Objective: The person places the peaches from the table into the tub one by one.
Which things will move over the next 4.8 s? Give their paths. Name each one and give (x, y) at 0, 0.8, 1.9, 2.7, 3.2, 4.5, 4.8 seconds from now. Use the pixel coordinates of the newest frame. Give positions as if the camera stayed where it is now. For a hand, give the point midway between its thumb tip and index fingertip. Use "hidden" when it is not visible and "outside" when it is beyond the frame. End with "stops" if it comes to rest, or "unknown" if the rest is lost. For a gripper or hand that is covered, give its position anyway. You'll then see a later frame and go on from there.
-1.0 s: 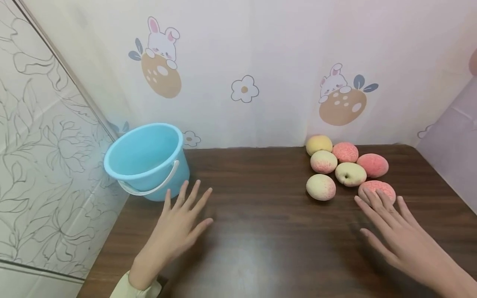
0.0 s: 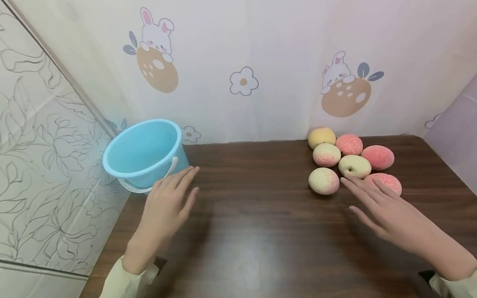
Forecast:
light blue plastic bucket: (146, 156) (146, 156) (146, 156) (149, 157) (153, 157) (191, 173) (198, 177)
left hand: (204, 180) (156, 177) (126, 182) (118, 173) (122, 171) (153, 177) (160, 178)
right hand: (356, 196) (340, 182) (333, 178) (330, 181) (328, 181) (316, 183) (314, 177)

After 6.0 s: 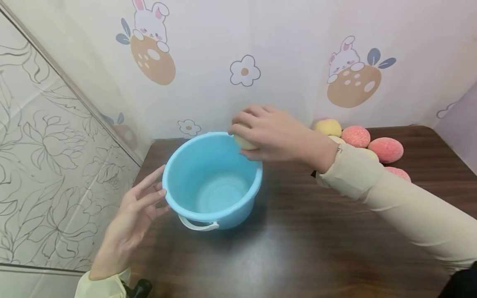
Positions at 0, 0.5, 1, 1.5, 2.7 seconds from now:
pale peach with pink speckles: (248, 138) (224, 158) (225, 175) (233, 185) (240, 189)
right hand: (243, 143) (223, 164) (225, 185) (241, 195) (234, 179)

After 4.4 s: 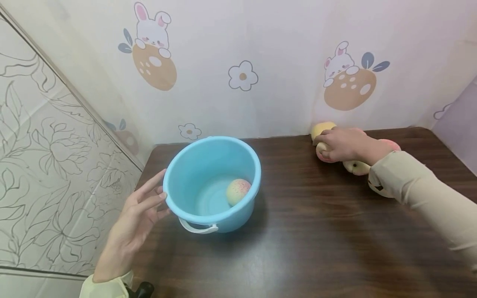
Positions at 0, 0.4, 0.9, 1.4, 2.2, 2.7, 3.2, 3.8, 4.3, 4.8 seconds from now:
cream and pink peach: (329, 151) (329, 153) (327, 153) (328, 155) (325, 155) (319, 151) (306, 143) (294, 136) (288, 132) (278, 131)
right hand: (326, 148) (326, 155) (325, 156) (324, 160) (322, 159) (316, 153) (304, 148) (293, 140) (285, 137) (275, 136)

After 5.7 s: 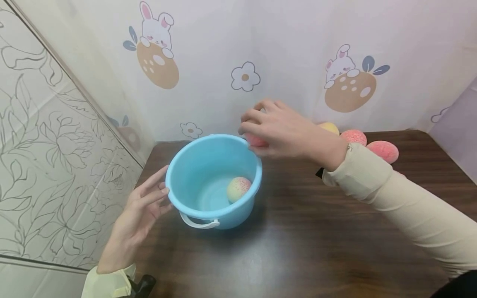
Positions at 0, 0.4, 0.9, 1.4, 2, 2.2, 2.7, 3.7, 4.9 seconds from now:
cream and pink peach: (258, 137) (247, 141) (240, 147) (232, 151) (228, 161) (227, 163) (223, 168) hidden (212, 185)
right hand: (254, 142) (244, 145) (237, 151) (231, 153) (228, 163) (226, 166) (226, 174) (223, 185) (222, 185)

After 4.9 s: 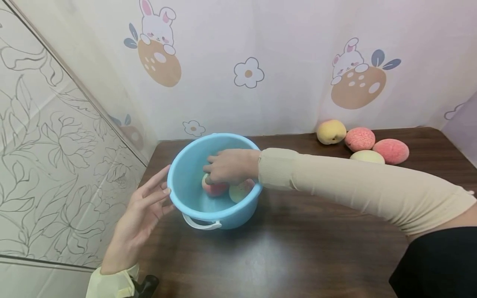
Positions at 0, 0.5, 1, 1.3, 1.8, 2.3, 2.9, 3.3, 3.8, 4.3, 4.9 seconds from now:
right hand: (225, 185) (229, 179) (230, 169) (231, 161) (247, 133) (270, 120) (301, 116) (313, 122) (321, 127) (328, 128) (327, 127)

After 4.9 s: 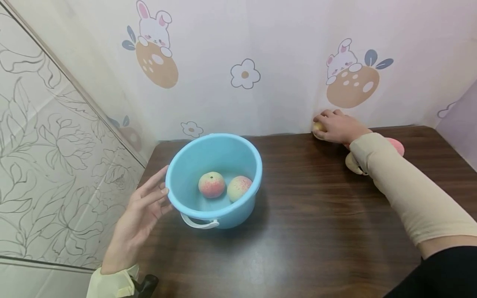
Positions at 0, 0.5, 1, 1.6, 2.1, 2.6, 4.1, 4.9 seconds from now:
yellow peach: (324, 129) (323, 132) (321, 134) (318, 134) (308, 133) (295, 129) (244, 136) (220, 165)
right hand: (322, 126) (318, 134) (318, 134) (316, 134) (307, 131) (290, 127) (239, 133) (217, 170)

